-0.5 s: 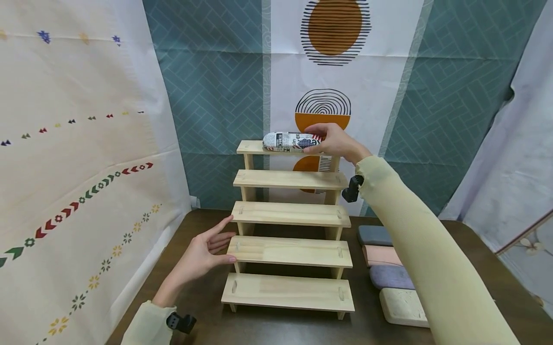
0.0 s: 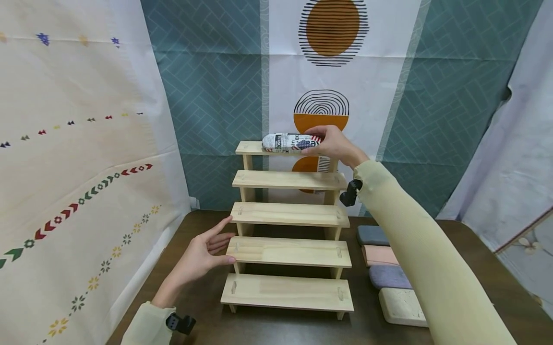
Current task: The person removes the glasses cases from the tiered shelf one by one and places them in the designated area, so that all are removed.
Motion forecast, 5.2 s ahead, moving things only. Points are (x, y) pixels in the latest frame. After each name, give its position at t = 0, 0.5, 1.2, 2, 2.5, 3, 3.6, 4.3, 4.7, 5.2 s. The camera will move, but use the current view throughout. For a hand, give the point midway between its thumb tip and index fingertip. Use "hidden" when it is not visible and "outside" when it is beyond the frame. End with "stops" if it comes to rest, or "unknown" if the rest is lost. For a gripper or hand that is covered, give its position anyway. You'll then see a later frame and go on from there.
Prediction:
newspaper-print glasses case: (292, 143) (294, 147) (295, 160) (310, 183) (322, 199) (336, 211) (360, 224) (395, 239) (415, 250) (440, 262)
right hand: (300, 144) (302, 148) (305, 159) (320, 182) (333, 199) (347, 210) (372, 224) (407, 239) (428, 250) (452, 262)

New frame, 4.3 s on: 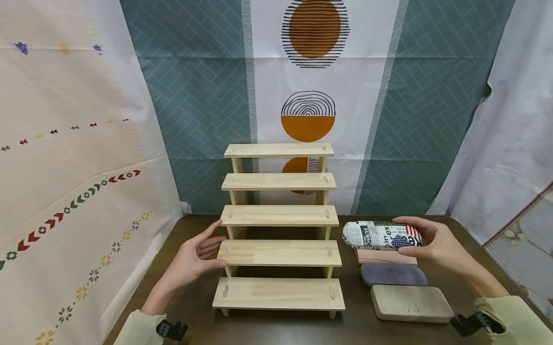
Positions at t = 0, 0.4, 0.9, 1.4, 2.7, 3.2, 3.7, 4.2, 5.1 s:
newspaper-print glasses case: (382, 236) (402, 247) (428, 257) (445, 266) (467, 274) (465, 274) (462, 271) stops
right hand: (394, 236) (414, 246) (439, 257) (455, 263) (473, 271) (473, 269) (471, 268) (468, 266) (466, 267)

